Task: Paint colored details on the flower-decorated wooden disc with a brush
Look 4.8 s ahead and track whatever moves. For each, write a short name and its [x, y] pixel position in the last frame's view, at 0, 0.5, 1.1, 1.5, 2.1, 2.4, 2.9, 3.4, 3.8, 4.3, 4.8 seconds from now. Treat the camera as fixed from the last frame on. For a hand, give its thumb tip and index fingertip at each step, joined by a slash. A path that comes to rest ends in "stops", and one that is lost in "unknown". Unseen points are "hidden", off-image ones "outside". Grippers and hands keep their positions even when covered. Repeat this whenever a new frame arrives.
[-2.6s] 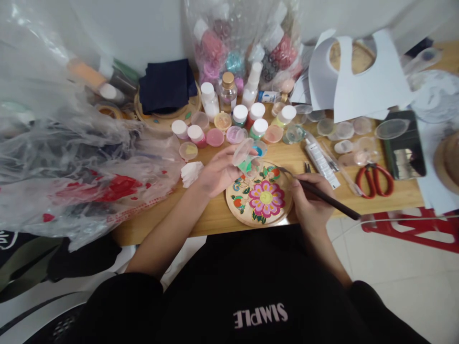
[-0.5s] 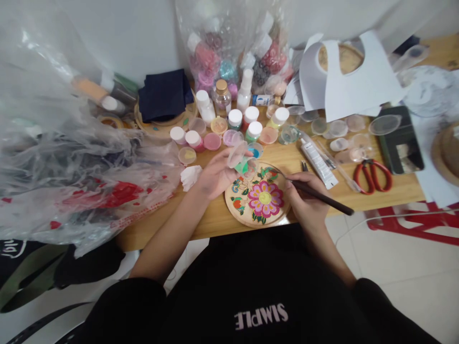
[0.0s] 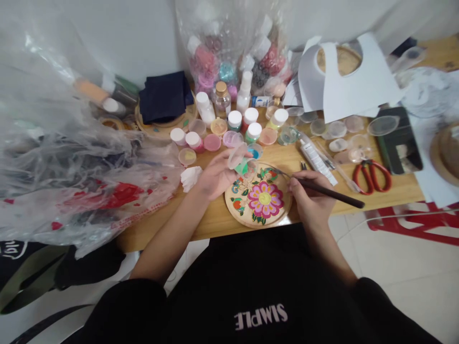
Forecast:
small clear lidded cup of green paint: [242, 165] [249, 168] [248, 168] [255, 169] [258, 169] stops
left hand: [243, 159]/[246, 162] [247, 168]/[250, 157] [260, 178]/[249, 160] [259, 178]/[261, 162] [259, 176]/[263, 162] stops
right hand: [289, 177]/[293, 177] [291, 178]/[291, 180] [292, 177]/[291, 179] [289, 178]/[287, 180] [285, 179]/[284, 180] stops

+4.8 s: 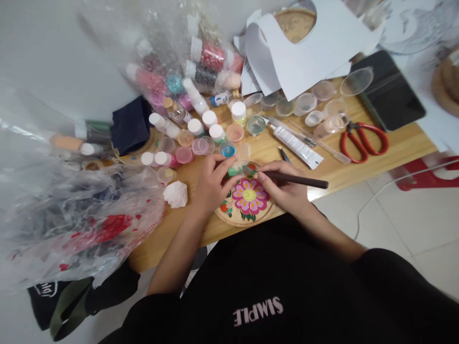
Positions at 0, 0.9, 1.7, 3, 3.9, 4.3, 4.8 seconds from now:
dark-handled paint brush tool: [289, 177] [288, 183] [289, 183] [289, 181] [289, 182] [293, 179] [305, 176]
small clear lidded cup of green paint: [236, 166] [226, 166] stops
left hand: [238, 173]/[237, 157] [234, 174]/[227, 159] stops
right hand: [256, 175]/[257, 173] [258, 178]/[256, 178] [261, 177]/[259, 178] [261, 175]/[259, 176] [262, 176]/[259, 176] [268, 174]/[266, 174] [260, 171]/[262, 169]

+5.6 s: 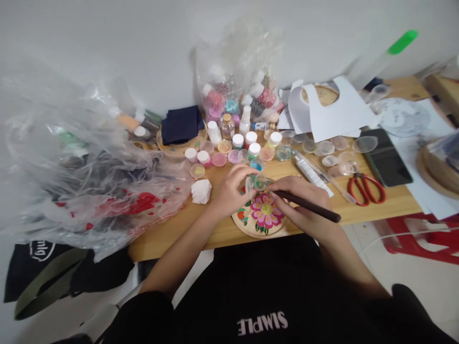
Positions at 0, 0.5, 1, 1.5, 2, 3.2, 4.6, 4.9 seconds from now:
dark-handled paint brush tool: [301, 202] [297, 204] [293, 204] [296, 205] [315, 200] [311, 200] [311, 184] [311, 184]
right hand: [270, 194]/[264, 193] [271, 197]/[264, 197] [272, 197]/[264, 196] [274, 197]/[267, 196] [287, 195]/[287, 194] [289, 193]/[286, 192] [295, 174]/[297, 183] [295, 175]/[296, 183]

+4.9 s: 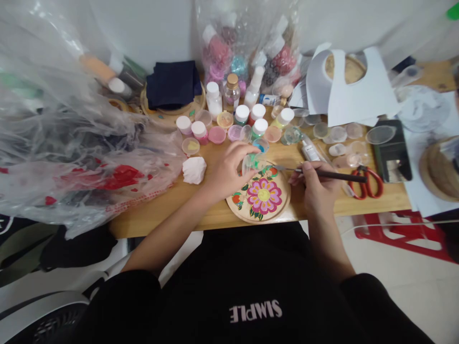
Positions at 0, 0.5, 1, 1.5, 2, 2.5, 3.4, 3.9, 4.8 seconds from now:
dark-handled paint brush tool: [318, 173] [318, 175] [324, 174] [305, 183] [308, 181] [325, 174] [320, 188] stops
right hand: [303, 161]/[301, 170] [303, 163]/[301, 171] [312, 161]/[305, 170] [275, 178]/[278, 174] [276, 175]/[279, 174] [299, 168]/[296, 169] [295, 181]/[298, 177] stops

